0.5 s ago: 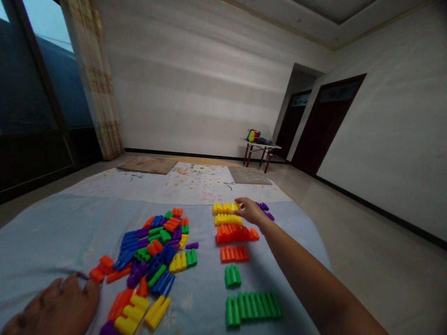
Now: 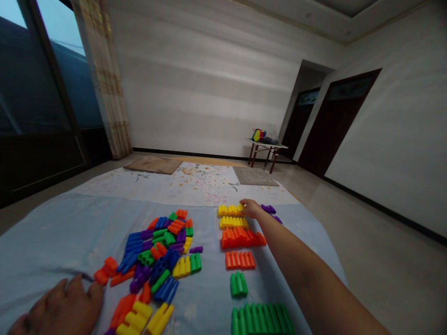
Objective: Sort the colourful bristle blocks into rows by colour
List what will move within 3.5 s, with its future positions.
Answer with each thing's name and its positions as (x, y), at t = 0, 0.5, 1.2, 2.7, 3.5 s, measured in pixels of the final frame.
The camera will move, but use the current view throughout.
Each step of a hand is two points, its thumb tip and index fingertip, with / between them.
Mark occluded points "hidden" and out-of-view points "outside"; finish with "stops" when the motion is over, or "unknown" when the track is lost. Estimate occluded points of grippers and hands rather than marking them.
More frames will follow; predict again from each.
yellow three-prong block: (182, 268) (182, 268) (183, 273) (227, 220) (227, 224)
right hand: (243, 215)/(239, 204) (241, 212)/(234, 202) (188, 283)/(183, 272) (235, 225)/(225, 214) (200, 279)/(191, 266)

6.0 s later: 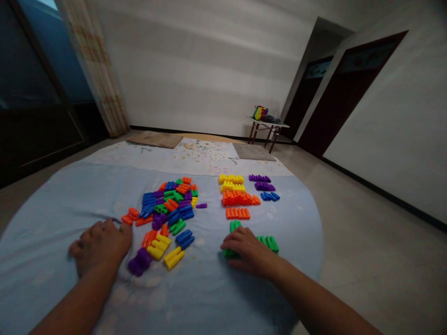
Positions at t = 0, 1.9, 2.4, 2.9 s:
blue two-prong block: (185, 239) (281, 195) (277, 195) hidden
right hand: (229, 266)/(220, 251) (286, 199)/(278, 190) (280, 201)/(271, 190) (270, 194)/(263, 185)

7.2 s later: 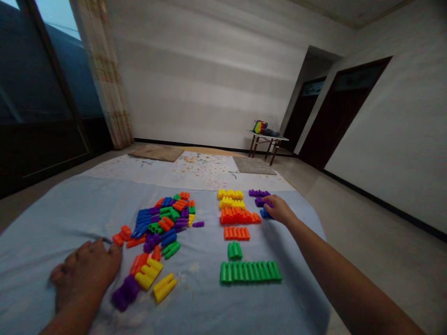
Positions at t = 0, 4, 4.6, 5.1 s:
blue bristle block: (168, 239) (265, 212) stops
right hand: (265, 205)/(261, 202) (271, 213)/(263, 209) stops

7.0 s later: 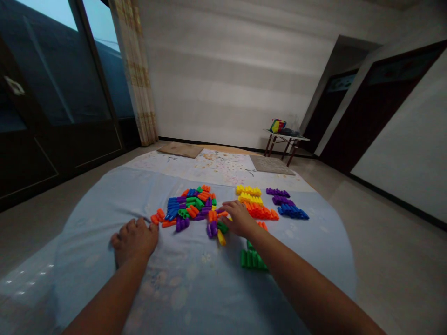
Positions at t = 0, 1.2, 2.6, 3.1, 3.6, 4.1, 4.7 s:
purple bristle block: (182, 224) (182, 224) (213, 206) (280, 191) (280, 196) (277, 194) (277, 197)
right hand: (220, 220)/(217, 214) (234, 295)/(225, 288) (287, 218)/(280, 217) (281, 224)/(274, 221) (279, 227)/(272, 222) (281, 224)/(274, 221) (282, 225)/(275, 225)

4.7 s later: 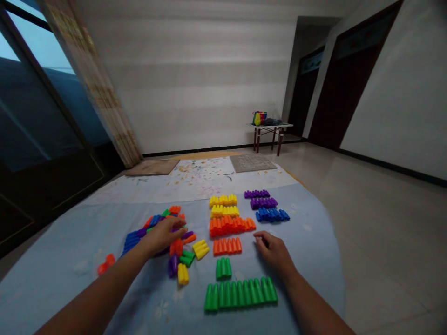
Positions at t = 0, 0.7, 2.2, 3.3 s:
orange three-prong block: (176, 248) (158, 266) (189, 230) (239, 218)
left hand: (188, 228)/(187, 228) (166, 249)/(165, 255) (194, 243)/(190, 227) (250, 227)/(248, 214)

